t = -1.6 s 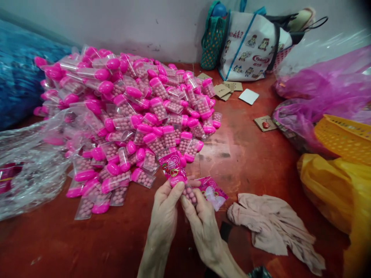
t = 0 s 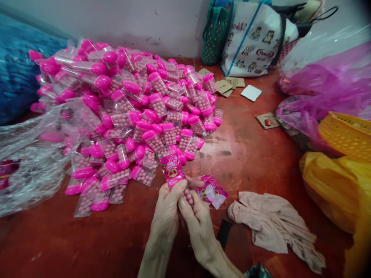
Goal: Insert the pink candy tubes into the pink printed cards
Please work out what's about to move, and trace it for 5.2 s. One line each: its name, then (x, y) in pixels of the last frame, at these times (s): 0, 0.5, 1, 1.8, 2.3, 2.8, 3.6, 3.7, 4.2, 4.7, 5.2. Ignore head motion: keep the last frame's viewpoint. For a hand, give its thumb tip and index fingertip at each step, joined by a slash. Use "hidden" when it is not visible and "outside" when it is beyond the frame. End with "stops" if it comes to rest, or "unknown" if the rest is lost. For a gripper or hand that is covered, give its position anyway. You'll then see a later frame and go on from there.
pink printed card sleeve: (173, 170) (172, 169) (172, 165) (211, 176) (211, 177) (203, 171) (176, 171) (174, 171) (177, 180) (173, 181) (172, 183)
pink-capped candy tube: (185, 193) (186, 190) (184, 189) (196, 195) (196, 195) (194, 188) (185, 191) (185, 190) (191, 197) (187, 197) (182, 200)
left hand: (186, 181)/(191, 180) (182, 180)/(189, 176) (183, 183)/(190, 181) (207, 204)/(207, 201) (207, 201)/(205, 202) (200, 191)/(200, 195) (181, 175)/(185, 178) (179, 175)/(181, 177) (192, 191)/(192, 191) (187, 186)/(193, 185) (183, 187)/(192, 187)
right hand: (181, 196)/(178, 203) (184, 196)/(181, 205) (196, 193)/(191, 196) (204, 181)/(199, 183) (197, 187)/(198, 187) (197, 185)/(193, 185) (184, 200)/(192, 188) (184, 199)/(187, 197) (188, 203)/(184, 204) (184, 204)/(181, 212) (178, 214)/(179, 210)

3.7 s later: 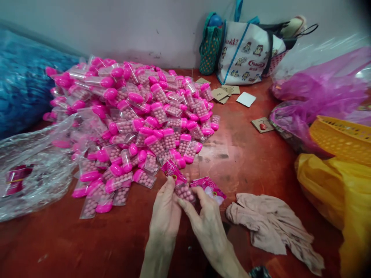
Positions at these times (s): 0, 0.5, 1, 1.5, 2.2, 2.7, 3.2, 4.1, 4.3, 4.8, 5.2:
pink printed card sleeve: (173, 172) (176, 177) (173, 180) (172, 182) (175, 188) (136, 212) (79, 247) stops
pink-capped candy tube: (183, 189) (188, 192) (185, 195) (181, 197) (180, 197) (138, 220) (78, 253) stops
pink printed card sleeve: hidden hidden hidden hidden hidden hidden (206, 192) (199, 192) (195, 198) stops
left hand: (178, 176)/(180, 179) (190, 190)/(190, 191) (185, 187)/(191, 185) (181, 187)/(190, 187) (183, 193)/(190, 196) unknown
right hand: (183, 199)/(186, 197) (187, 202)/(183, 203) (183, 203)/(180, 211) (177, 212)/(178, 208) (174, 210)/(179, 212) (203, 205)/(205, 202) (251, 208)/(245, 208) (202, 202)/(199, 193) (205, 198)/(201, 204) (200, 200)/(199, 208) (200, 198)/(201, 212)

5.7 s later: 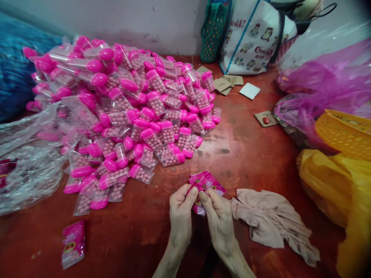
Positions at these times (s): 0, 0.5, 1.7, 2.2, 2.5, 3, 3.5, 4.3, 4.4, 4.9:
pink printed card sleeve: (198, 195) (193, 195) (190, 194) (182, 200) (170, 200) (140, 190) (150, 181) (145, 180) (145, 180) (149, 180)
pink-capped candy tube: (169, 155) (169, 155) (169, 155) (169, 155) (169, 155) (175, 171) (169, 172) (174, 182) (171, 187) (178, 189)
left hand: (198, 188)/(201, 196) (191, 189)/(192, 192) (180, 186)/(192, 193) (177, 186)/(176, 196) (166, 191)/(165, 189) (126, 184)/(122, 182) (137, 177)/(133, 172) (131, 177)/(128, 174) (135, 177)/(131, 175) (140, 177)/(143, 173)
right hand: (200, 193)/(205, 210) (198, 197)/(198, 193) (198, 198)/(198, 209) (182, 206)/(187, 206) (184, 190)/(182, 207) (165, 190)/(164, 180) (172, 184)/(165, 175) (171, 190)/(174, 182) (169, 196)/(172, 187) (176, 196)/(178, 186)

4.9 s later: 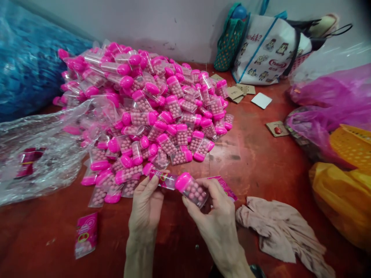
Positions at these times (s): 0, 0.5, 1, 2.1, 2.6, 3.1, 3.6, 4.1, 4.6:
pink printed card sleeve: (163, 178) (168, 185) (172, 187) (168, 176) (166, 174) (166, 174) (169, 176) (173, 175) (190, 174)
left hand: (158, 175)/(160, 171) (165, 177)/(168, 174) (168, 181)/(172, 175) (174, 180)/(165, 167) (179, 183)/(173, 171) (176, 180)/(176, 172) (178, 186)/(182, 177) (181, 186)/(186, 184) (189, 188)/(196, 180)
right hand: (191, 196)/(195, 186) (196, 202)/(193, 185) (196, 202)/(194, 184) (193, 194)/(196, 178) (188, 195)/(191, 181) (187, 196)/(188, 182) (189, 199)/(193, 187) (188, 198)/(197, 186) (192, 206)/(189, 201)

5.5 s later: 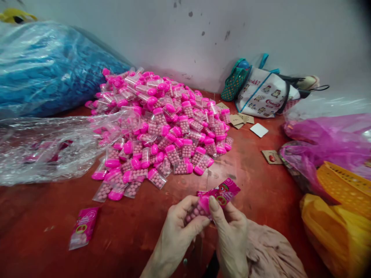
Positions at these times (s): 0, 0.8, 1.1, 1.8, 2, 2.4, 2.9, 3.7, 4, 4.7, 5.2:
pink printed card sleeve: (222, 193) (217, 192) (214, 191) (204, 198) (195, 195) (192, 193) (188, 188) (187, 193) (126, 207) (111, 211) (105, 213)
pink-capped candy tube: (198, 208) (198, 205) (201, 202) (198, 216) (194, 205) (194, 203) (191, 201) (189, 201) (129, 214) (108, 217) (102, 218)
left hand: (210, 216)/(210, 211) (206, 210)/(203, 195) (204, 204)/(204, 194) (200, 201)/(206, 199) (192, 188)/(194, 189) (191, 189)/(193, 190) (190, 187)/(195, 190) (189, 192)/(195, 192) (137, 207)/(141, 208) (138, 211)/(135, 199) (113, 224)/(115, 216)
right hand: (207, 200)/(204, 201) (206, 202)/(202, 201) (203, 204)/(200, 199) (198, 204)/(193, 200) (191, 216)/(193, 202) (191, 212)/(188, 215) (190, 213)/(186, 215) (187, 212)/(182, 214) (209, 219)/(207, 220) (222, 210)/(221, 215) (227, 211)/(222, 201)

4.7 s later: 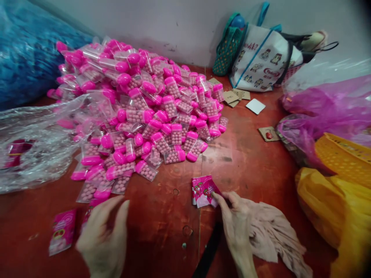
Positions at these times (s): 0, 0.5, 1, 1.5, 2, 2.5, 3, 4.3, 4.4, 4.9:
pink printed card sleeve: (91, 215) (89, 215) (83, 225) stops
pink-capped candy tube: (88, 222) (86, 222) (81, 231) stops
pink printed card sleeve: (209, 190) (212, 190) (212, 189) (212, 189) (214, 189) (217, 188) (209, 188) (208, 188) (208, 188) (206, 185)
pink-capped candy tube: (121, 170) (121, 170) (133, 165) (137, 165) (140, 177) stops
pink-capped candy tube: (146, 170) (146, 170) (150, 172) (184, 160) (187, 160) stops
left hand: (126, 208)/(121, 197) (102, 224)/(103, 216) (129, 178)/(109, 175) (178, 155)/(158, 149) (189, 181)/(187, 172) (203, 187)/(202, 177) (208, 187)/(210, 192) (207, 186)/(208, 187) (207, 186)/(210, 186) (204, 185)/(206, 188)
right hand: (218, 194)/(217, 199) (224, 195)/(217, 185) (223, 195)/(219, 185) (222, 194)/(218, 185) (218, 190)/(217, 189) (228, 189)/(223, 189) (212, 196)/(207, 197) (210, 194)/(207, 204) (211, 194)/(208, 206) (209, 191)/(207, 190)

